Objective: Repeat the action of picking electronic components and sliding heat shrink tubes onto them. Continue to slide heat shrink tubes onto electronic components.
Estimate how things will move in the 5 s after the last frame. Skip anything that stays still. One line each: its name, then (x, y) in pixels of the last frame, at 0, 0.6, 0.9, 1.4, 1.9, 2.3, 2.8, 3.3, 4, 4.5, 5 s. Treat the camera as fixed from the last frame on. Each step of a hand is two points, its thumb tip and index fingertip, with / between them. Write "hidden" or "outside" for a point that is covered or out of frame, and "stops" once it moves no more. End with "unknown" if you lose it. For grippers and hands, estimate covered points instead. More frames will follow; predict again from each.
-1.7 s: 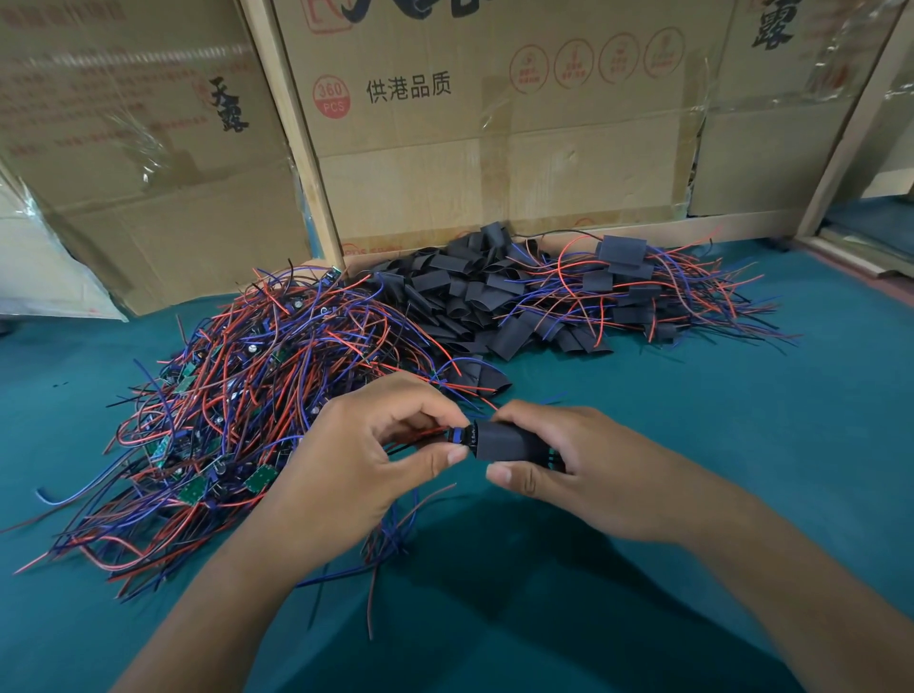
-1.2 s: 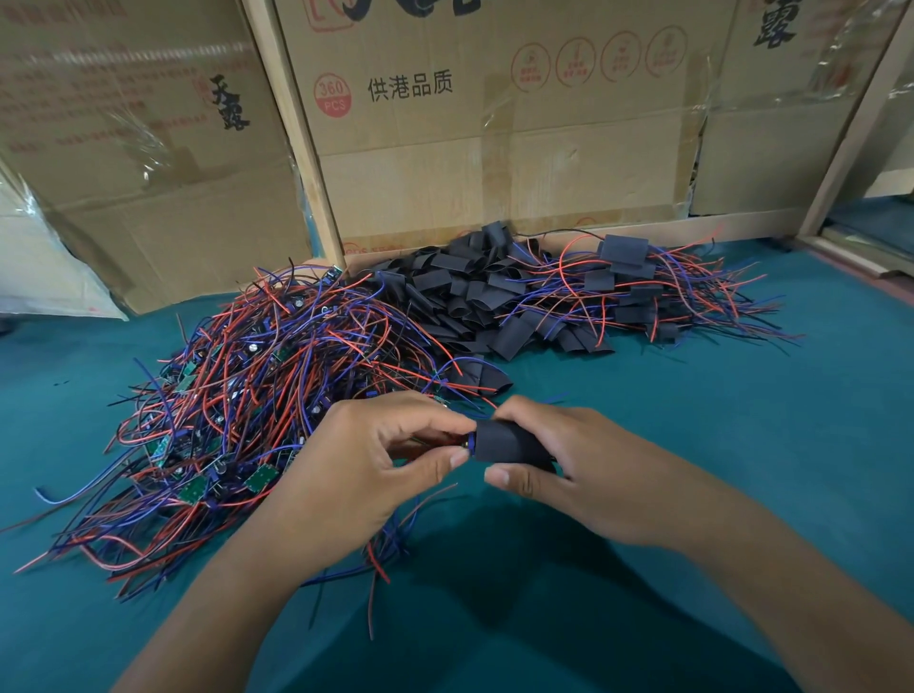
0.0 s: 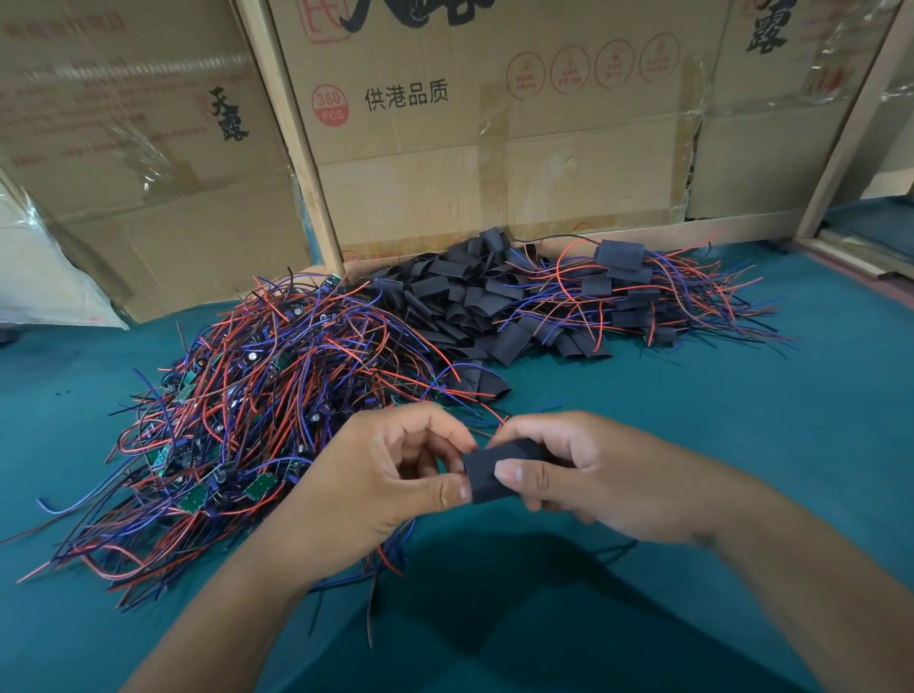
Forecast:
black heat shrink tube: (500, 469) (509, 483) (503, 481) (597, 227) (613, 244) (622, 255) stops
small circuit board with wires: (478, 472) (486, 488) (482, 486) (589, 231) hidden hidden hidden hidden hidden hidden hidden
small circuit board with wires: hidden hidden hidden hidden hidden hidden (454, 342) (493, 361) (446, 408) (390, 380) (438, 431)
left hand: (479, 491)/(477, 459) (495, 497)/(475, 492) (492, 490)/(468, 486) (457, 429)/(458, 409) (486, 462)/(481, 458) (496, 496)/(482, 492) (472, 465)/(453, 473) (383, 394)/(387, 416) (452, 407)/(461, 423) (407, 386)/(418, 380) (450, 438)/(439, 409)
right hand: (496, 467)/(506, 486) (492, 490)/(503, 496) (493, 477)/(502, 491) (592, 226)/(591, 236) (530, 228)/(539, 219) (387, 406)/(406, 387) (433, 337)/(450, 359) (494, 339)/(453, 366) (438, 389)/(406, 441) (477, 316)/(467, 332) (460, 320)/(449, 300)

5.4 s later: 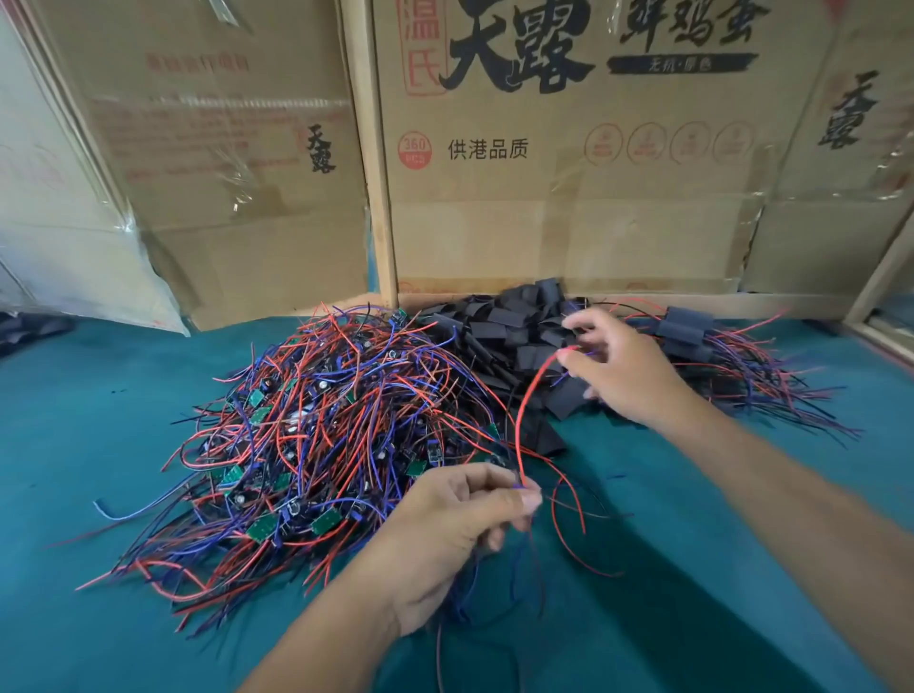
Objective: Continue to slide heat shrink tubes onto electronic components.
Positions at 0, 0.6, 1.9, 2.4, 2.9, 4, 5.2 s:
small circuit board with wires: (523, 496) (530, 483) (550, 502) (546, 521) (542, 543) (541, 613) (526, 612)
black heat shrink tube: (588, 350) (638, 490) (653, 575) (706, 543) (735, 536) (672, 528) (675, 501)
left hand: (544, 505)/(538, 499) (546, 486)/(544, 471) (575, 532)/(565, 493) (570, 549)/(558, 514) (569, 570)/(551, 531) (616, 531)/(609, 556) (589, 506)/(594, 547)
right hand: (560, 352)/(560, 333) (638, 483)/(615, 470) (611, 539)/(614, 574) (656, 540)/(652, 565) (688, 526)/(691, 534) (620, 548)/(636, 555) (662, 528)/(635, 496)

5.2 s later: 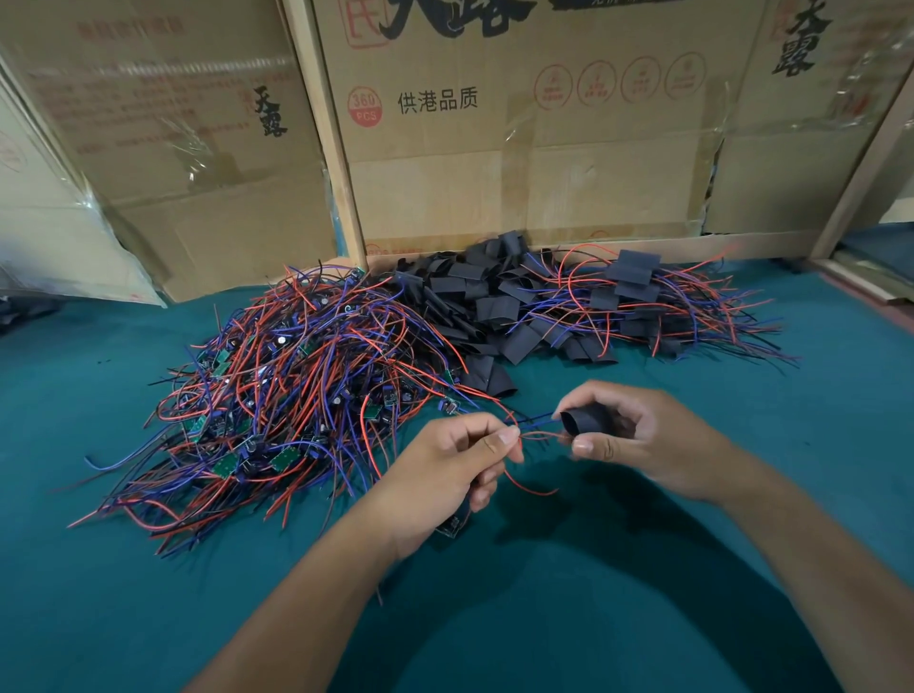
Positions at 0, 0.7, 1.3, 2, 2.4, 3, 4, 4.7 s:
small circuit board with wires: (453, 522) (458, 525) (447, 523) (488, 483) (483, 476) (494, 467) (493, 471) (580, 312)
black heat shrink tube: (588, 420) (581, 431) (541, 474) (524, 486) (533, 477) (526, 470) (522, 474) (594, 310)
left hand: (512, 430)/(516, 465) (517, 432)/(521, 467) (456, 540)/(456, 501) (502, 501)/(479, 486) (502, 493)/(481, 480) (515, 482)/(498, 476) (490, 482)/(496, 452) (483, 440)/(481, 409)
right hand: (570, 442)/(559, 420) (558, 459)/(555, 436) (503, 513)/(515, 466) (485, 513)/(507, 469) (507, 491)/(519, 448) (492, 494)/(504, 457) (481, 496)/(497, 474) (570, 322)/(571, 312)

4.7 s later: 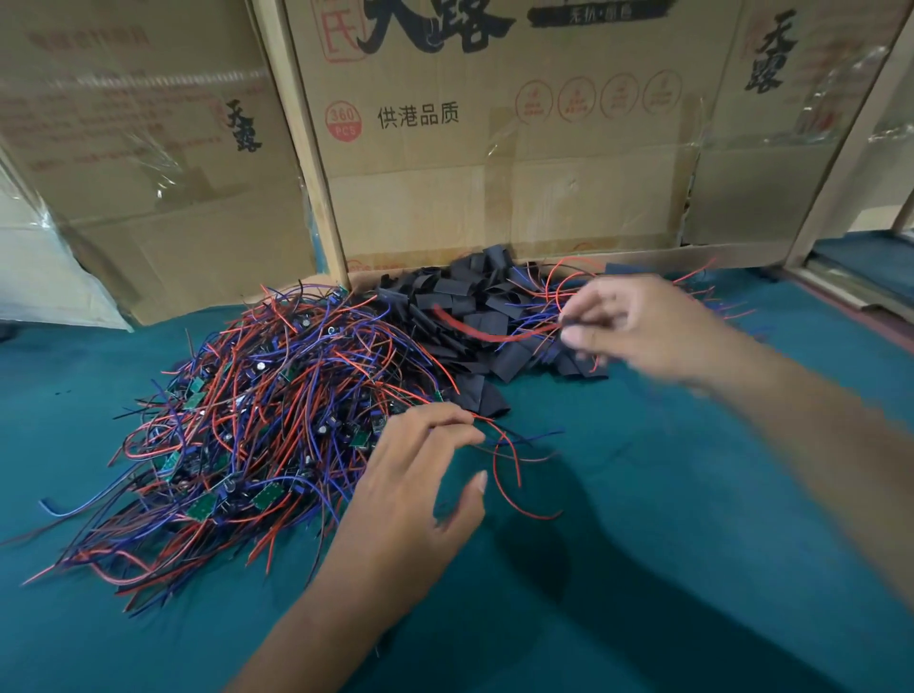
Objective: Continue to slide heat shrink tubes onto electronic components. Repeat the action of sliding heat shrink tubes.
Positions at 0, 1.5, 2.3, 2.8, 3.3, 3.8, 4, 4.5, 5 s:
black heat shrink tube: (588, 327) (609, 296) stops
small circuit board with wires: hidden hidden (528, 381) (462, 440) (429, 430) (430, 429) (416, 427) (384, 467) (379, 438)
left hand: (481, 470)/(478, 436) (514, 553)/(463, 567) (537, 540)/(500, 552) (474, 453)/(477, 425) (443, 431)/(432, 433) (431, 424)/(428, 446) (419, 411)/(407, 456) (405, 416)/(405, 440) (381, 403)/(395, 420)
right hand: (564, 340)/(565, 331) (341, 447)/(375, 433) (539, 371)/(518, 386) (466, 422)/(446, 449) (461, 474)/(465, 483) (431, 476)/(441, 490) (429, 470)/(428, 497) (492, 348)/(481, 359) (437, 353)/(452, 364)

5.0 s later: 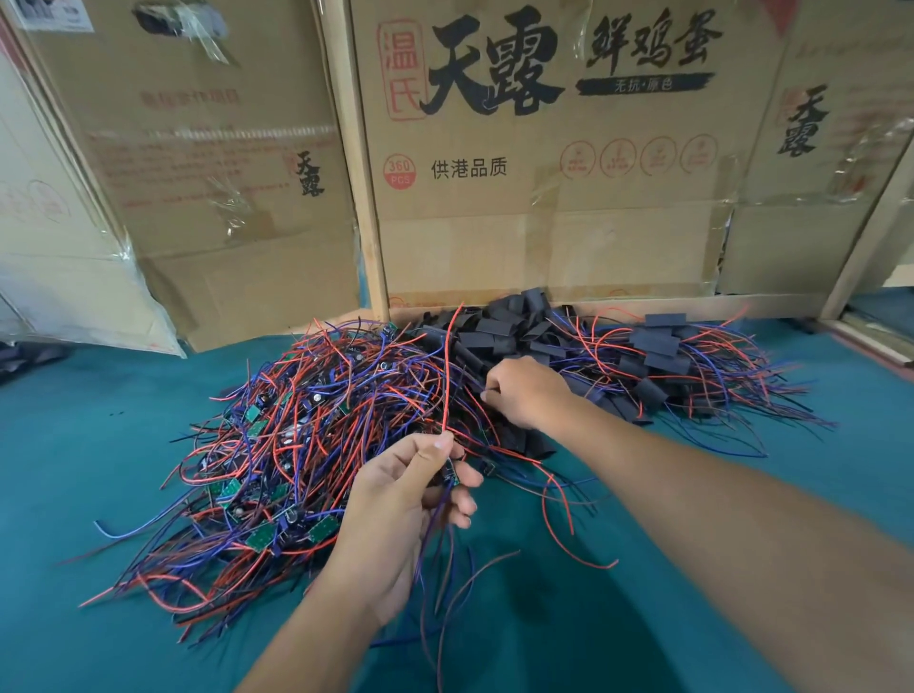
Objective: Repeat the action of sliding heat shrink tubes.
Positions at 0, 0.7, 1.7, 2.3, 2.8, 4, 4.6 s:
small circuit board with wires: (444, 476) (445, 484) (505, 555) (503, 555) (510, 561) (494, 553) (496, 557)
black heat shrink tube: hidden hidden (563, 543) (565, 521) (548, 538) (674, 398) (666, 401)
left hand: (449, 441)/(459, 459) (454, 450)/(463, 466) (536, 518)/(534, 541) (536, 519)/(534, 546) (545, 525)/(540, 549) (534, 525)/(519, 553) (537, 528)/(526, 553)
right hand: (482, 391)/(497, 403) (524, 390)/(518, 388) (575, 548)/(523, 518) (559, 511)/(549, 490) (544, 520)/(520, 509) (706, 397)/(658, 365) (689, 396)/(654, 373)

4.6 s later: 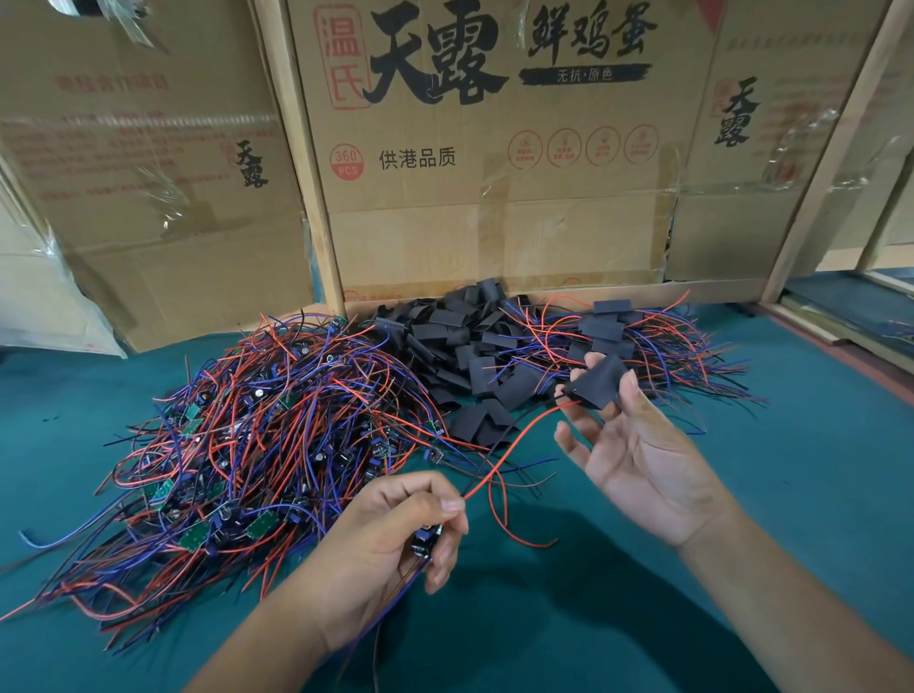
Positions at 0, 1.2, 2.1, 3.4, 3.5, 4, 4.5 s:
small circuit board with wires: (426, 540) (424, 538) (425, 540) (465, 491) stops
black heat shrink tube: (597, 381) (589, 387) (586, 388) (495, 470) (497, 468) (496, 472) (480, 482)
left hand: (466, 509)/(456, 535) (465, 511)/(455, 535) (465, 511)/(456, 533) (465, 503)/(462, 498) (464, 501)/(465, 501) (464, 507)/(468, 497) (461, 501)/(445, 493)
right hand: (618, 375)/(586, 355) (610, 380)/(568, 376) (608, 381)/(564, 379) (500, 478)/(481, 451) (498, 481)/(479, 452) (499, 485)/(481, 458) (482, 484)/(468, 482)

